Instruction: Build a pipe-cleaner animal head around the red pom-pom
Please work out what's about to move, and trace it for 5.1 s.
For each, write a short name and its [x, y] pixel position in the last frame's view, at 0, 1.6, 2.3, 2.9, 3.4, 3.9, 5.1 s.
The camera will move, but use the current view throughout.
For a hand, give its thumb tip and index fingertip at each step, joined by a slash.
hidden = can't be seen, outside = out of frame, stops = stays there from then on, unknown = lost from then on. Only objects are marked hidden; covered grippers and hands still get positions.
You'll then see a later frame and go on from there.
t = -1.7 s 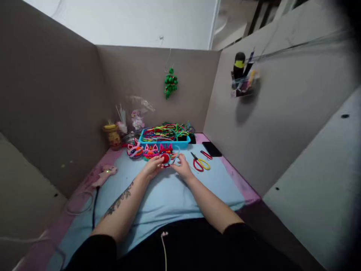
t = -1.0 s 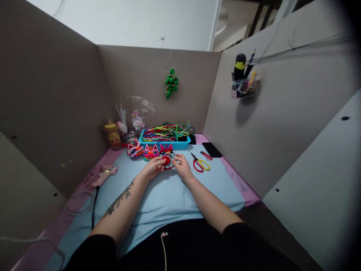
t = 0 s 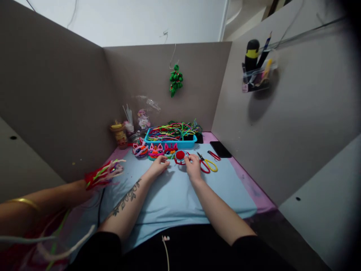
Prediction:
bundle of red and multicolored pipe cleaners: hidden hidden [171, 116] [170, 132] stops
right hand: [186, 157]/[187, 161] [185, 157]/[185, 159] [184, 156]/[184, 159] [185, 156]/[186, 159] [184, 157]/[185, 160] [180, 157]/[181, 160] [178, 161]/[178, 162]

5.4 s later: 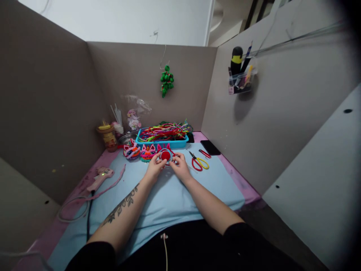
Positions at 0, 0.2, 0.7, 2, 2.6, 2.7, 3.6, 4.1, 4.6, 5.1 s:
red pom-pom with red and light blue pipe-cleaner loops: [166, 157] [166, 156] [168, 157] [165, 158] [166, 158] [166, 157] [167, 161] [168, 161] [173, 155] [169, 156]
left hand: [168, 159]/[164, 154] [169, 159]/[164, 154] [170, 160]/[165, 155] [166, 158]/[163, 158] [169, 160]/[165, 160] [168, 159]/[164, 160] [168, 159]/[166, 162] [170, 160]/[167, 163] [169, 161]/[166, 160] [171, 163]/[169, 166]
right hand: [171, 162]/[171, 163] [171, 161]/[172, 163] [173, 160]/[175, 162] [169, 163]/[170, 164] [169, 163]/[172, 166] [168, 163]/[171, 165] [172, 161]/[174, 162] [173, 160]/[174, 162] [176, 156]/[177, 160] [173, 158]/[175, 162]

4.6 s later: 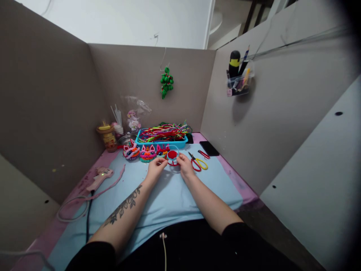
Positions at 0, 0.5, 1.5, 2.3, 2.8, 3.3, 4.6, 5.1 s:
red pom-pom with red and light blue pipe-cleaner loops: [173, 156] [168, 156] [168, 160] [165, 154] [169, 155] [170, 155] [167, 160] [167, 161]
left hand: [168, 161]/[165, 161] [170, 163]/[169, 166] [167, 165]/[166, 169] [165, 159]/[164, 162] [168, 161]/[167, 164] [169, 162]/[168, 164] [168, 160]/[163, 154] [169, 162]/[165, 154]
right hand: [176, 157]/[176, 160] [172, 158]/[174, 163] [169, 164]/[168, 164] [173, 159]/[173, 158] [174, 156]/[176, 160] [174, 157]/[177, 161] [172, 160]/[173, 164] [171, 160]/[172, 163]

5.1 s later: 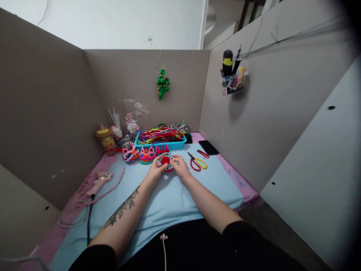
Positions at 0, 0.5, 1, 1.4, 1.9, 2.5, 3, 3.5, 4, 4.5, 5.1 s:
left hand: [168, 163]/[164, 156] [168, 162]/[162, 158] [169, 163]/[164, 158] [168, 163]/[164, 158] [168, 167]/[167, 161] [165, 163]/[164, 159] [164, 162]/[162, 158] [163, 160]/[157, 157] [164, 160]/[159, 158] [161, 158]/[156, 157] [164, 160]/[161, 156]
right hand: [170, 161]/[171, 165] [169, 162]/[170, 165] [169, 161]/[170, 164] [176, 156]/[175, 157] [177, 159]/[173, 157] [174, 160]/[172, 159] [170, 165]/[170, 163] [164, 168]/[161, 167] [164, 166]/[163, 167] [162, 172]/[160, 171] [168, 163]/[167, 163]

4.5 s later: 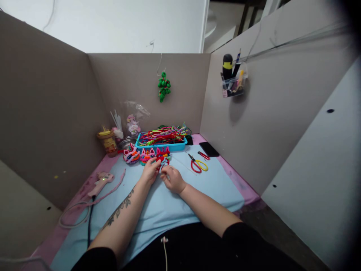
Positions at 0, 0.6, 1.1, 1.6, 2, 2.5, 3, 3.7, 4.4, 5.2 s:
left hand: [162, 160]/[158, 158] [165, 162]/[162, 158] [166, 162]/[163, 158] [166, 163]/[163, 158] [167, 164]/[164, 159] [165, 161]/[161, 156] [168, 164]/[165, 159] stops
right hand: [163, 174]/[161, 172] [170, 164]/[168, 165] [171, 163]/[170, 163] [170, 163]/[170, 162] [169, 164]/[171, 164] [170, 165]/[170, 161] [173, 160]/[173, 162] [170, 162]/[173, 167] [170, 163]/[172, 165] [173, 161]/[175, 163]

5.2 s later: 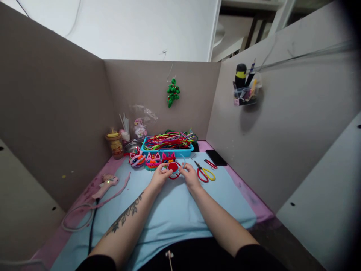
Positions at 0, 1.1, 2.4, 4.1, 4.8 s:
red pom-pom with red and light blue pipe-cleaner loops: [174, 168] [174, 165] [174, 169] [169, 174] [169, 173]
right hand: [179, 167]/[181, 170] [177, 168]/[182, 173] [178, 170]/[181, 173] [174, 176]/[175, 178] [176, 174]/[177, 174]

